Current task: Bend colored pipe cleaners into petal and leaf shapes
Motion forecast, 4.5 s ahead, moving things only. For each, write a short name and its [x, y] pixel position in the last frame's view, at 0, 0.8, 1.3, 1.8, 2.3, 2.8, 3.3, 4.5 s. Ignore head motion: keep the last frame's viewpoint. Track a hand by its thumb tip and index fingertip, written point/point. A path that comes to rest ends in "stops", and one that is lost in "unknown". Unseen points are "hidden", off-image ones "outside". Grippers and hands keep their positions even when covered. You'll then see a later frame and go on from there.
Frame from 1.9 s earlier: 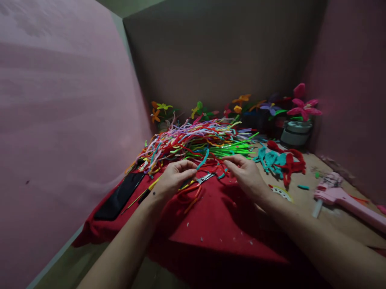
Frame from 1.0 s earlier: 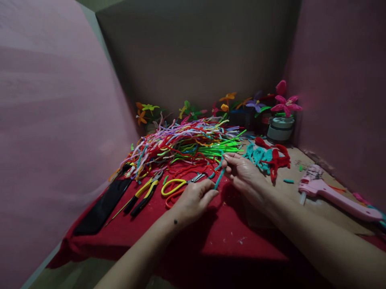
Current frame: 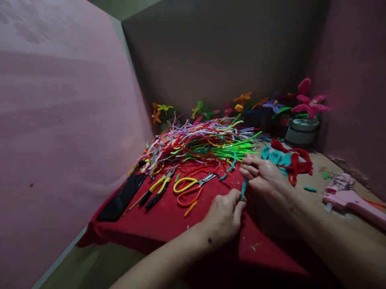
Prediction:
teal pipe cleaner: [244, 187] [246, 191] [250, 185] [239, 189] [243, 194] [239, 194] [242, 197] [240, 191]
teal pipe cleaner: hidden hidden hidden hidden [149, 134] [202, 150] [215, 164] [213, 165]
left hand: [243, 204]/[245, 208] [247, 207]/[246, 216] [237, 194]/[237, 202] [157, 150]/[155, 150] [148, 138]/[148, 138] [202, 151]/[204, 152] [225, 164]/[228, 162] [222, 166]/[231, 164]
right hand: [242, 158]/[250, 157] [243, 153]/[244, 155] [249, 151]/[250, 150] [235, 163]/[232, 160] [232, 164]/[229, 163] [230, 168]/[228, 168] [229, 167]/[228, 167] [230, 163]/[228, 167]

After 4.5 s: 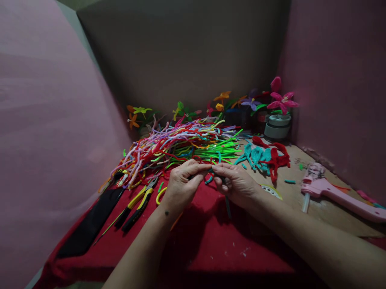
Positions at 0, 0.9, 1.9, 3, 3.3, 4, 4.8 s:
teal pipe cleaner: [226, 197] [224, 193] [222, 195] [223, 212] [221, 216] [224, 207] [217, 189]
teal pipe cleaner: [196, 172] [194, 173] [180, 183] [180, 184] [178, 183] [176, 182] [191, 181]
left hand: [205, 172]/[215, 168] [210, 175]/[209, 175] [208, 177]/[209, 180] [210, 183]/[212, 183] [212, 185]/[214, 184] [205, 182]/[210, 183] [206, 181]/[205, 182]
right hand: [214, 167]/[213, 172] [212, 169]/[213, 171] [209, 173]/[214, 173] [211, 177]/[217, 183] [213, 180]/[216, 185] [210, 175]/[214, 179] [212, 184]/[205, 183]

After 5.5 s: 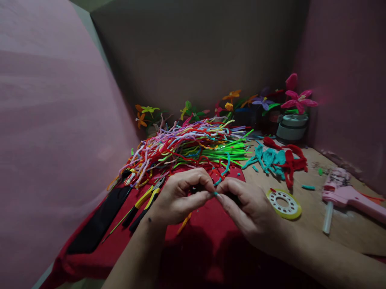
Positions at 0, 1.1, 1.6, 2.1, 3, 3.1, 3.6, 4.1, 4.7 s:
teal pipe cleaner: [232, 202] [234, 197] [238, 197] [247, 194] [257, 201] [258, 201] [263, 203] [272, 205] [250, 200]
teal pipe cleaner: [196, 191] [201, 183] [203, 184] hidden hidden hidden hidden hidden [173, 197]
left hand: [213, 194]/[213, 197] [215, 184]/[214, 185] [217, 182]/[214, 185] [216, 191]/[210, 198] [211, 215]/[205, 215] [212, 214]/[205, 215] [210, 215]/[205, 213] [211, 215]/[206, 212] [212, 193]/[214, 199]
right hand: [221, 198]/[219, 202] [218, 188]/[217, 190] [222, 189]/[216, 189] [220, 197]/[216, 199] [217, 222]/[217, 226] [218, 223]/[218, 226] [219, 222]/[215, 220] [222, 222]/[217, 218] [224, 192]/[222, 196]

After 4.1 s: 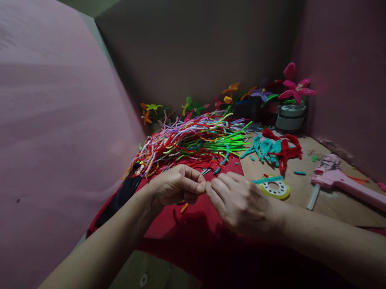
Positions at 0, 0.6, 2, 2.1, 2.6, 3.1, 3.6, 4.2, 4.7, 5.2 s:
teal pipe cleaner: [253, 182] [237, 180] [256, 186] [255, 187] [244, 202] [272, 248] [244, 217] [255, 175] [243, 157] [236, 166]
teal pipe cleaner: hidden [173, 178] hidden hidden [181, 198] [179, 193] [175, 193] [190, 198] [184, 195] [188, 210]
left hand: [204, 191]/[200, 190] [206, 175]/[207, 180] [216, 202]/[212, 201] [217, 204]/[213, 202] [215, 203]/[218, 208] [222, 219]/[223, 218] [205, 195]/[208, 200] [209, 193]/[206, 196] [186, 168]/[191, 171] [169, 157]/[169, 155]
right hand: [212, 196]/[210, 194] [216, 174]/[214, 178] [226, 206]/[223, 205] [228, 207]/[224, 207] [226, 199]/[228, 203] [229, 208]/[234, 213] [216, 192]/[214, 197] [214, 190]/[211, 191] [210, 183]/[211, 188] [211, 191]/[212, 195]

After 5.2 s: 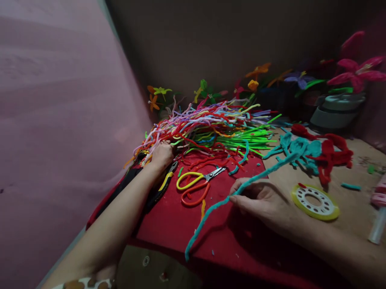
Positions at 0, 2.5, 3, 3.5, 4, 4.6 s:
teal pipe cleaner: [270, 170] hidden [257, 163] [270, 157] [270, 161] [265, 168]
teal pipe cleaner: [203, 220] hidden [208, 231] [217, 186] [214, 165] [227, 182]
left hand: [177, 148]/[177, 146] [165, 142]/[169, 139] [236, 199]/[245, 184] [252, 164]/[251, 165] [247, 168]/[247, 167] [247, 174]/[251, 175]

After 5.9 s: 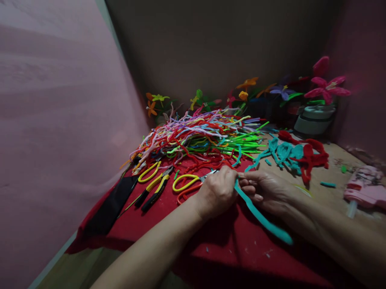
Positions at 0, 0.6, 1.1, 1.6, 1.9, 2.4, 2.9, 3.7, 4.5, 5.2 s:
teal pipe cleaner: [249, 169] [263, 154] [256, 149] [254, 147] [248, 150] [247, 151] [233, 153] [234, 150] [221, 157] [222, 150]
teal pipe cleaner: [255, 211] [202, 147] [208, 150] [212, 149] [227, 155] [216, 149] [215, 146] [213, 146] [211, 148] [223, 146]
left hand: [239, 182]/[237, 180] [228, 157]/[226, 160] [228, 158]/[227, 164] [235, 166]/[233, 172] [246, 176]/[243, 180] [236, 168]/[234, 173] [240, 168]/[238, 172] [238, 166]/[236, 169] [240, 168]/[236, 170] [238, 169]/[237, 169]
right hand: [238, 176]/[244, 179] [245, 154]/[243, 162] [255, 148]/[249, 148] [252, 151]/[241, 153] [251, 153]/[238, 157] [243, 159]/[233, 157] [239, 175]/[223, 160] [237, 171]/[231, 162] [240, 167]/[241, 170] [235, 175]/[239, 179]

